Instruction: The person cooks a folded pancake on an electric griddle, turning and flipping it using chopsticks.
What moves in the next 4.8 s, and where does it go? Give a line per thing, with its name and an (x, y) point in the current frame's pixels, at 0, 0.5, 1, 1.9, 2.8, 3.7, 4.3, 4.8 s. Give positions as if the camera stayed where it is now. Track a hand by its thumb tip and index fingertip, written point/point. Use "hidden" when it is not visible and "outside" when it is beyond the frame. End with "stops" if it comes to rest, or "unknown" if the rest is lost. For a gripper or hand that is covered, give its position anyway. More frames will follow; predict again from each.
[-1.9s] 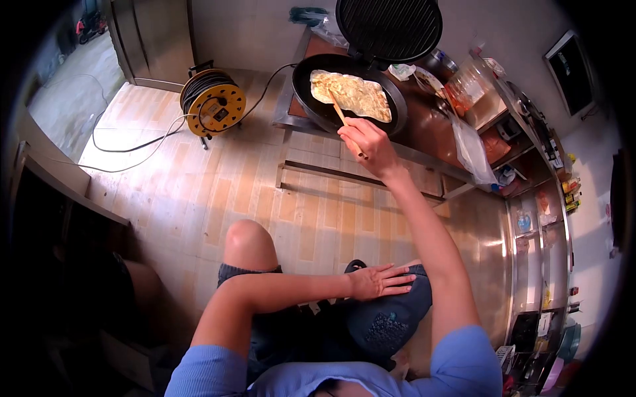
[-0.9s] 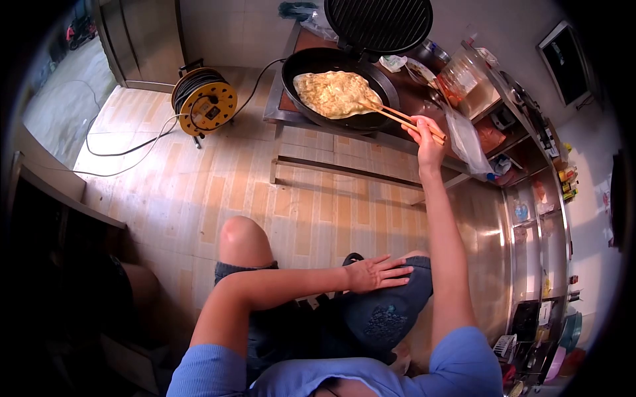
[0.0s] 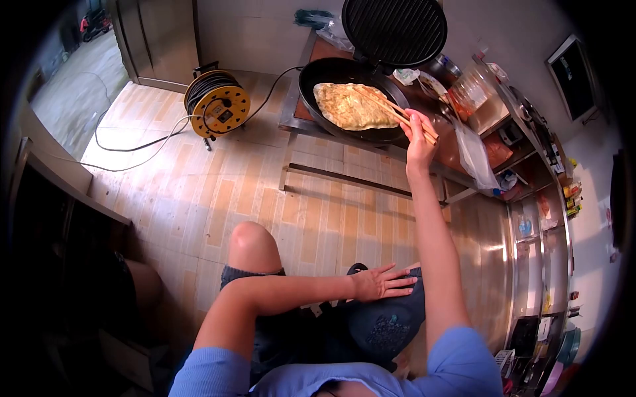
pair of wooden chopsticks: (400, 116) (406, 150) (410, 152) (421, 151) (421, 148) (421, 148) hidden hidden
right hand: (413, 114)/(405, 111) (426, 155)/(418, 150) (425, 158)/(419, 153) (439, 159)/(432, 153) (448, 171)/(441, 164) (447, 171)/(440, 164) unknown

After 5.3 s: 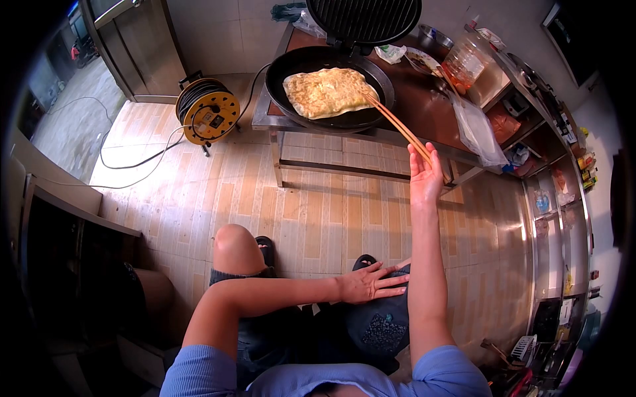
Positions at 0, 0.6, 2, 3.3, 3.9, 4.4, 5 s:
pair of wooden chopsticks: (402, 129) (394, 140) (407, 111) (314, 81) (338, 120) (410, 264) (406, 273)
right hand: (436, 150)/(426, 144) (412, 142)/(404, 139) (419, 113)/(414, 110) (322, 77)/(318, 78) (353, 113)/(346, 115) (417, 289)/(419, 284) (418, 302)/(418, 293)

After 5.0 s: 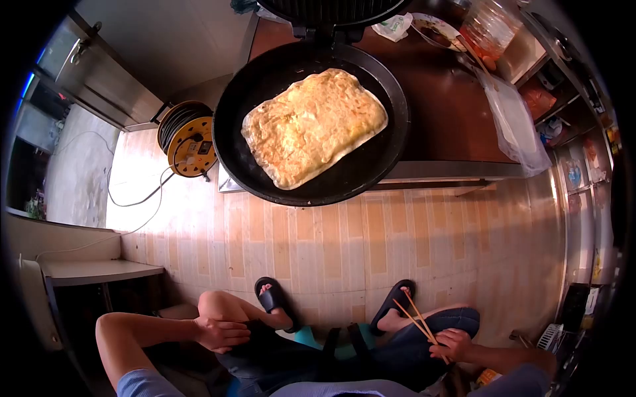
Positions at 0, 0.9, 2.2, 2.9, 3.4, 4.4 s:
pair of wooden chopsticks: (422, 326) (569, 361) (554, 331) (548, 343) (542, 347) (539, 346)
left hand: (233, 349)/(249, 340) (180, 363)/(187, 354) (256, 361)/(256, 343) (252, 391)/(249, 381) (256, 396)/(255, 386) outside/(262, 388)

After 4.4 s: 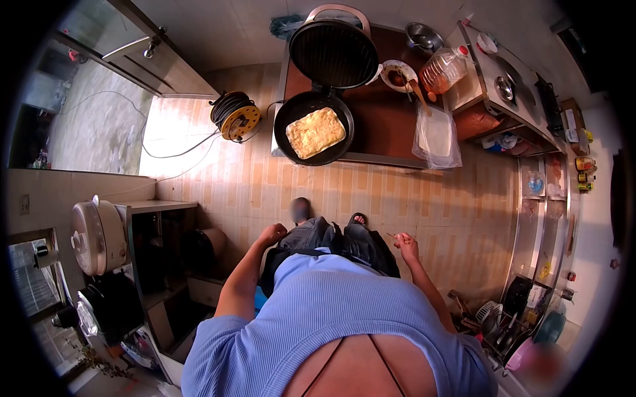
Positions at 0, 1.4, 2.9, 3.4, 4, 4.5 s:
pair of wooden chopsticks: (397, 237) (397, 236) (344, 153) (336, 142) (328, 146) (320, 116)
folded golden pancake: (315, 132) (315, 132) (315, 132) (311, 119) (305, 132) (316, 129)
left hand: (286, 234)/(285, 233) (288, 234)/(286, 233) (294, 245)/(284, 238) (287, 242)/(280, 233) stops
right hand: (399, 234)/(396, 237) (398, 233)/(396, 237) (351, 151)/(347, 153) (347, 140)/(343, 141) (331, 143)/(330, 144) (322, 115)/(322, 115)

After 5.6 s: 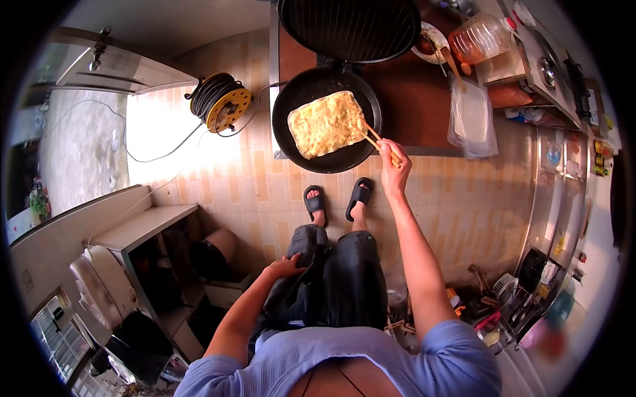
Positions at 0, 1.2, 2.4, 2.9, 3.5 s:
pair of wooden chopsticks: (380, 143) (467, 249) stops
left hand: (309, 270)/(298, 253) (311, 265)/(308, 259) (358, 291)/(353, 286) stops
right hand: (384, 144)/(382, 143) (472, 249)/(470, 247) (477, 244)/(475, 243) stops

